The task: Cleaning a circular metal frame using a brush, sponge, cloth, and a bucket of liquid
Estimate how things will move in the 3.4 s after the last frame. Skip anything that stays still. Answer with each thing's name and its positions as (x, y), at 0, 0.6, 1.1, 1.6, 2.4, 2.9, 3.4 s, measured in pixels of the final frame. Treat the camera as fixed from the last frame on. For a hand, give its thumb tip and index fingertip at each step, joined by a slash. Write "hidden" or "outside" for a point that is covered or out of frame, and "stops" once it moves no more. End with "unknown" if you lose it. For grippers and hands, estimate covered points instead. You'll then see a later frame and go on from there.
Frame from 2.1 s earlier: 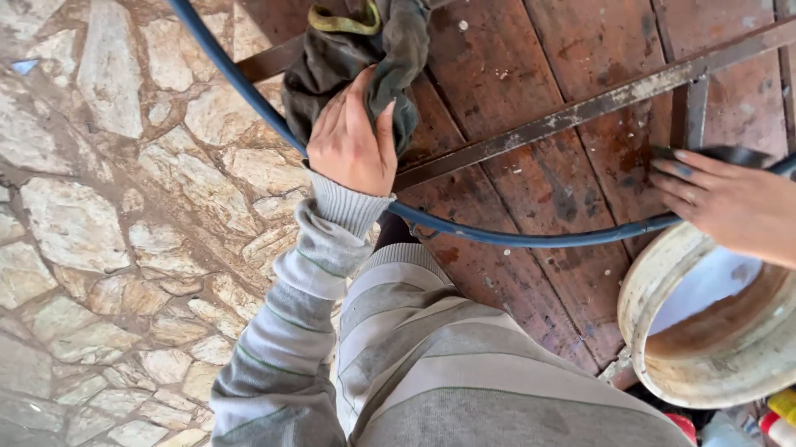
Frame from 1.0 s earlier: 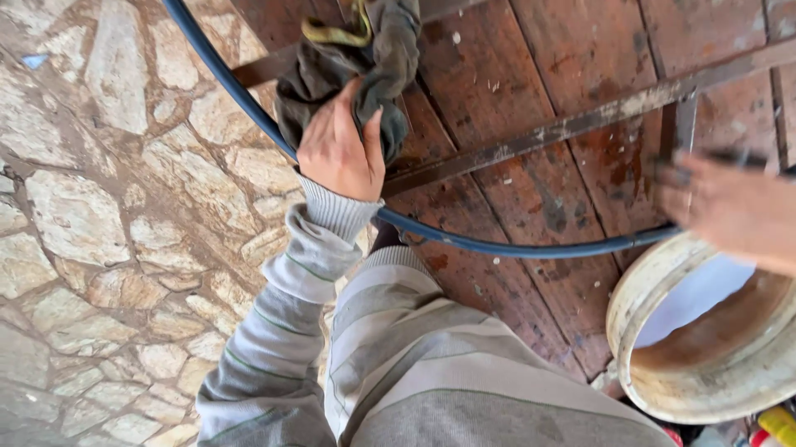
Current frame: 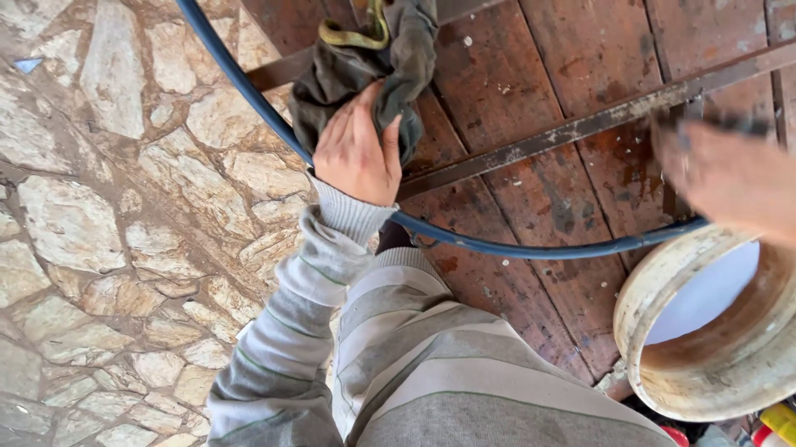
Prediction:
dark grey cloth with yellow trim: (367, 72) (367, 74) (370, 72) (367, 78) (363, 80) (359, 67) (380, 58)
black sanding sponge pad: (715, 132) (718, 150) (726, 122) (725, 121) (703, 179) (730, 179) outside
left hand: (392, 118)/(378, 86) (394, 116)/(380, 84) (397, 116)/(381, 85) (393, 122)/(379, 90) (392, 119)/(376, 89) (388, 116)/(373, 84) (377, 91)/(356, 68)
right hand: (703, 199)/(666, 168) (704, 199)/(684, 172) (686, 176)/(660, 138) (693, 178)/(663, 143) (689, 232)/(658, 199) (747, 209)/(710, 182) outside

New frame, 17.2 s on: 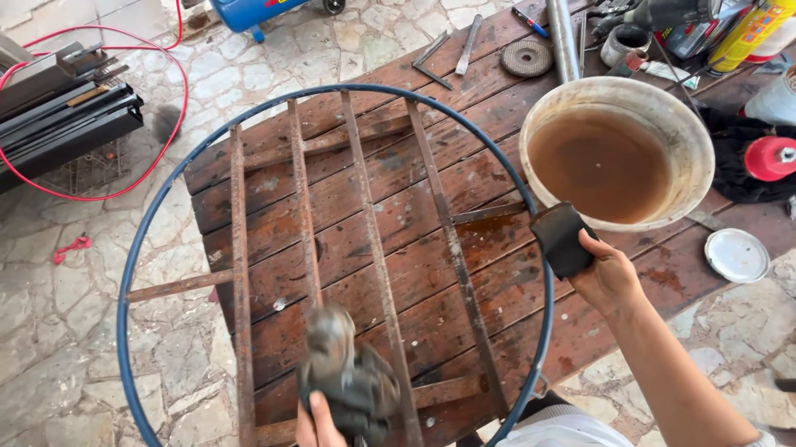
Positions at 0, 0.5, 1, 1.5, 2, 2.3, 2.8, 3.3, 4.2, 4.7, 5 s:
dark grey cloth with yellow trim: hidden (490, 223) (483, 231) (484, 241) (459, 226) (468, 226) (472, 236) (400, 312) (425, 426) (419, 425) (422, 419)
black sanding sponge pad: (563, 240) (676, 184) (665, 158) (641, 147) (705, 141) (676, 145) (608, 173) (668, 156) (618, 207) (457, 264) (471, 301)
right hand: (578, 235)/(566, 221) (695, 176)/(676, 167) (680, 151)/(675, 142) (657, 140)/(642, 133) (720, 137)/(707, 127) (690, 143)/(694, 138) (615, 205)/(603, 178) (685, 154)/(660, 139) (637, 204)/(620, 194) (455, 270)/(461, 249) (470, 318)/(474, 287)

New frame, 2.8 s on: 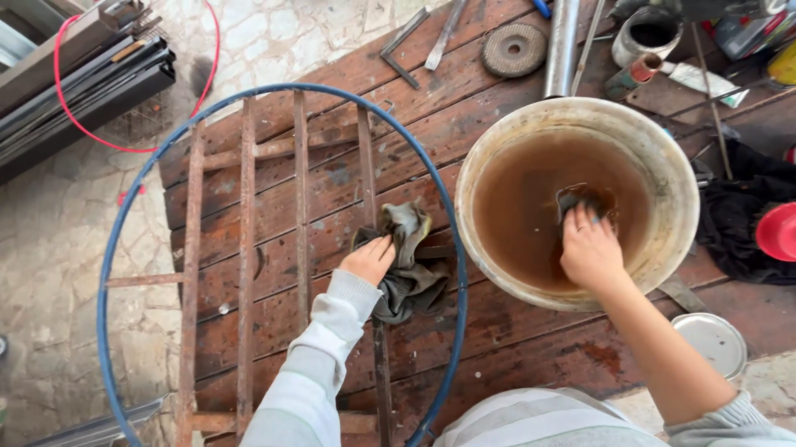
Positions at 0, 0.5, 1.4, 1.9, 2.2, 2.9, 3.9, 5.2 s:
dark grey cloth with yellow trim: (403, 263) (280, 354) outside (313, 441) (313, 438) (319, 432) (314, 440) (315, 438)
black sanding sponge pad: (577, 206) (602, 227) (519, 285) (374, 296) (373, 341) (371, 335) hidden hidden
left hand: (387, 254)/(396, 243) (229, 400)/(215, 381) outside outside outside outside outside outside
right hand: (574, 248)/(571, 210) (618, 232)/(600, 202) (531, 291)/(529, 267) (366, 305)/(386, 278) (363, 361)/(384, 323) (361, 345)/(384, 310) (353, 325)/(379, 291) (344, 343)/(382, 305)

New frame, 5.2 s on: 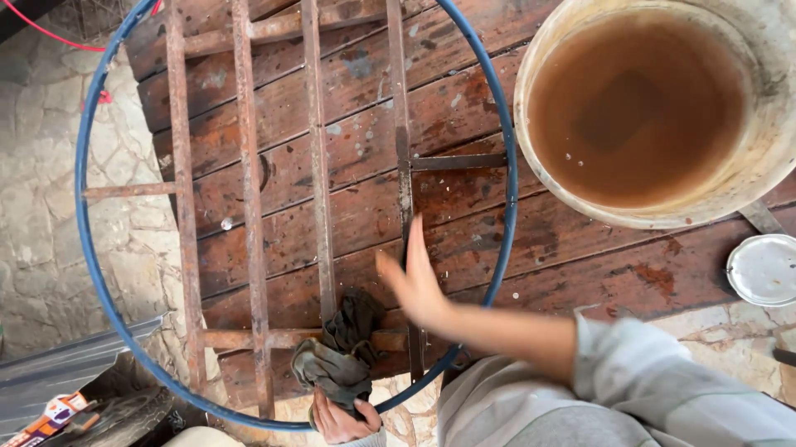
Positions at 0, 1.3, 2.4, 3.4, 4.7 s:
dark grey cloth with yellow trim: (340, 351) (339, 354) (323, 368) (326, 368) (331, 366)
black sanding sponge pad: hidden (414, 278) (406, 318) (444, 333) (411, 255)
left hand: (353, 398)/(323, 389) (371, 394)/(337, 372) (355, 401)/(327, 382) (357, 402)/(330, 381) (362, 401)/(342, 377)
right hand: (381, 256)/(417, 217) (390, 298)/(421, 247) (381, 307)/(406, 277) (443, 312)/(436, 311) (446, 280)/(411, 249)

